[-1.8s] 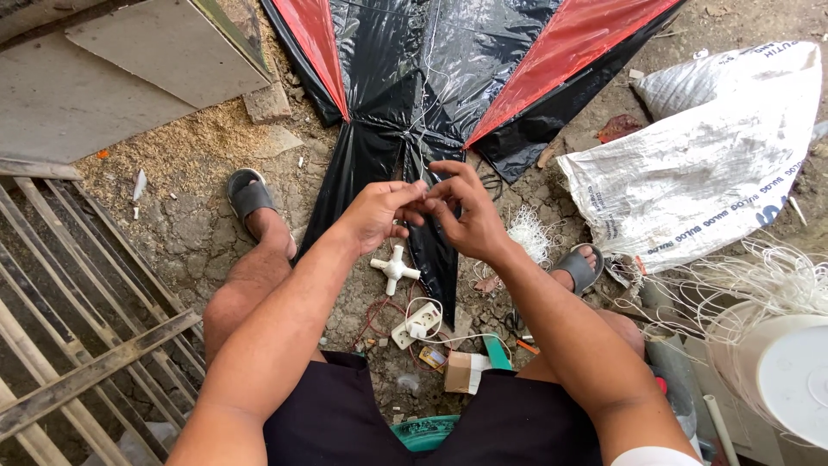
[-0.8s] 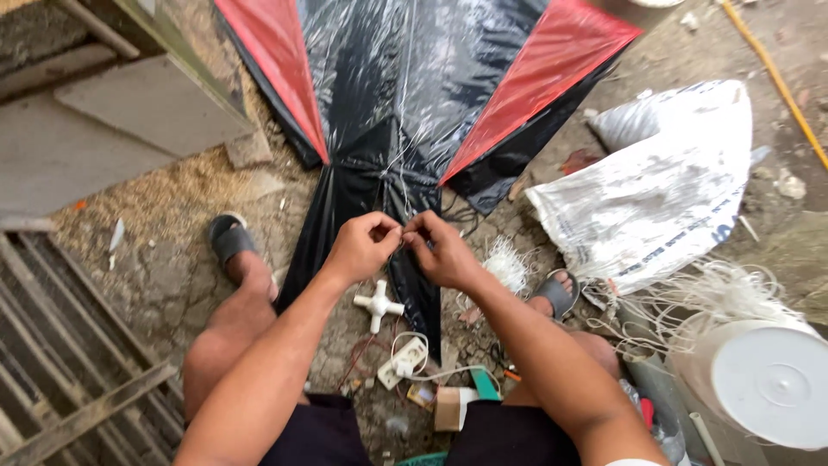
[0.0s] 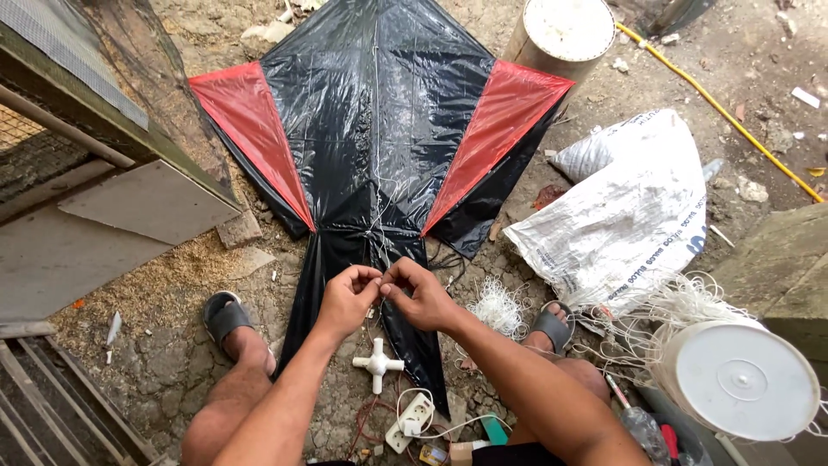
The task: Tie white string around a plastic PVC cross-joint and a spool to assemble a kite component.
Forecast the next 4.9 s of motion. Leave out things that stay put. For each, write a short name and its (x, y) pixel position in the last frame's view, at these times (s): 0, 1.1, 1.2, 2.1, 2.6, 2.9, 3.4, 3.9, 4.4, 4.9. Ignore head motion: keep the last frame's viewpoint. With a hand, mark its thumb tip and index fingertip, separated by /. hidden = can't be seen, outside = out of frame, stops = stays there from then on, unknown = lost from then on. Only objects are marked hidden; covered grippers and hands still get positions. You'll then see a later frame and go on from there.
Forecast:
right hand: (385, 290)/(388, 285) (391, 272)/(390, 270) stops

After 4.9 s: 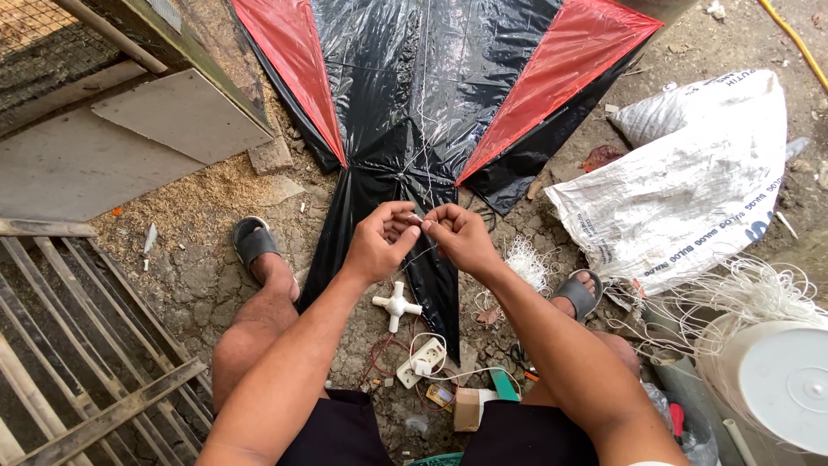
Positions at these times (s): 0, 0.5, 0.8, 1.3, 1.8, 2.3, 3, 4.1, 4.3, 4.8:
white kite string: (423, 219) (426, 225) (442, 216) (407, 236) (412, 215) (433, 224) (436, 216) (416, 205) (414, 221) (415, 225)
left hand: (415, 227)/(414, 212) (415, 226)/(412, 228) (410, 225)/(410, 232) (409, 208)/(429, 238) (403, 207)/(411, 218) (413, 215)/(440, 245) (384, 228)/(395, 231) (313, 173)/(311, 197) (337, 178)/(332, 204) (337, 174)/(332, 203)
right hand: (425, 222)/(427, 223) (432, 225)/(433, 223) (456, 201)/(453, 200) (418, 247)/(418, 247) (422, 217)/(422, 224) (447, 195)/(436, 210) (489, 166)/(477, 161) (470, 183)/(463, 200) (492, 166)/(486, 196) (482, 169)/(485, 198)

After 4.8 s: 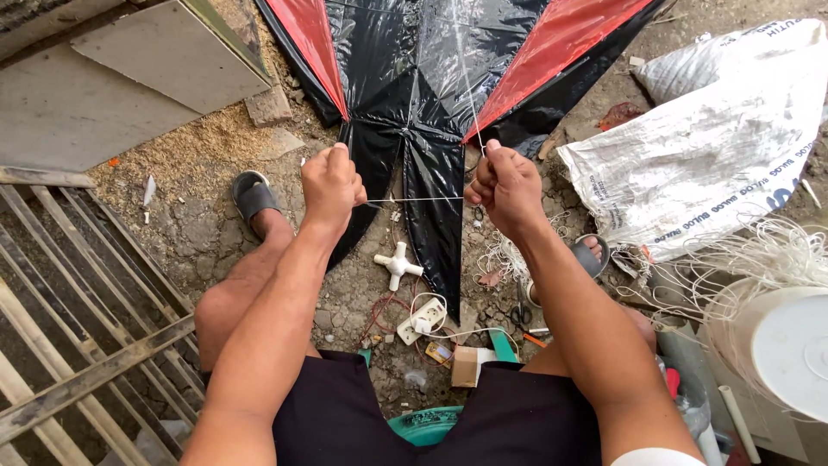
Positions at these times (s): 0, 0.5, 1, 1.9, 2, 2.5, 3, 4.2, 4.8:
white kite string: (422, 199) (424, 200) (424, 198) (467, 158) (466, 146) (436, 141) (449, 171) (366, 289) (338, 331)
white PVC cross-joint: (399, 265) (399, 265) (399, 265) (399, 245) (401, 240) (394, 240) (413, 230) hidden hidden
left hand: (342, 143)/(337, 173) (338, 144)/(334, 172) (340, 145)/(337, 174) (396, 248)/(383, 242) (400, 249)/(383, 240) (398, 244)/(387, 239) (402, 209)/(403, 213) outside/(211, 429) outside
right hand: (496, 142)/(497, 174) (497, 141)/(500, 172) (498, 142)/(500, 172) (496, 160)/(506, 147) (499, 164)/(513, 146) (514, 183)/(531, 158) (454, 190)/(454, 174) (343, 407)/(321, 401) (361, 431)/(328, 433)

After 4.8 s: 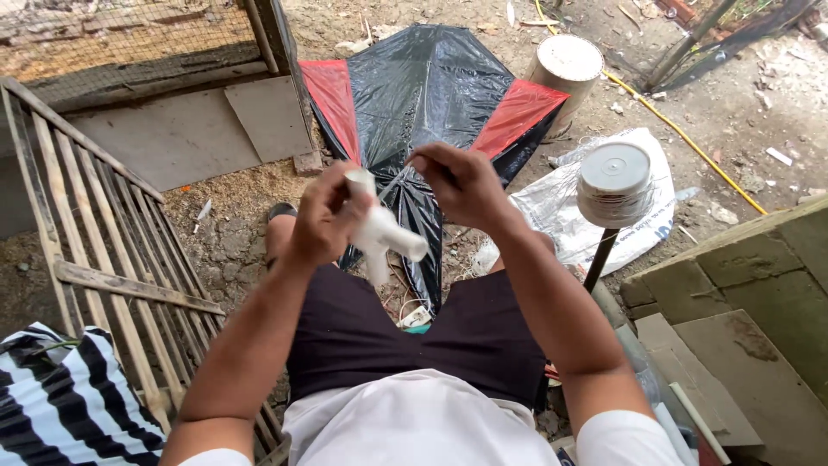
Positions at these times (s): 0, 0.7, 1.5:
white kite string: (396, 179) (379, 185) (375, 165)
white PVC cross-joint: (376, 229) (345, 196) (352, 184)
left hand: (366, 200)/(361, 191) (308, 167)/(314, 151) (307, 159)/(326, 143)
right hand: (421, 176)/(409, 168) (388, 202)/(378, 187) (384, 180)/(382, 176)

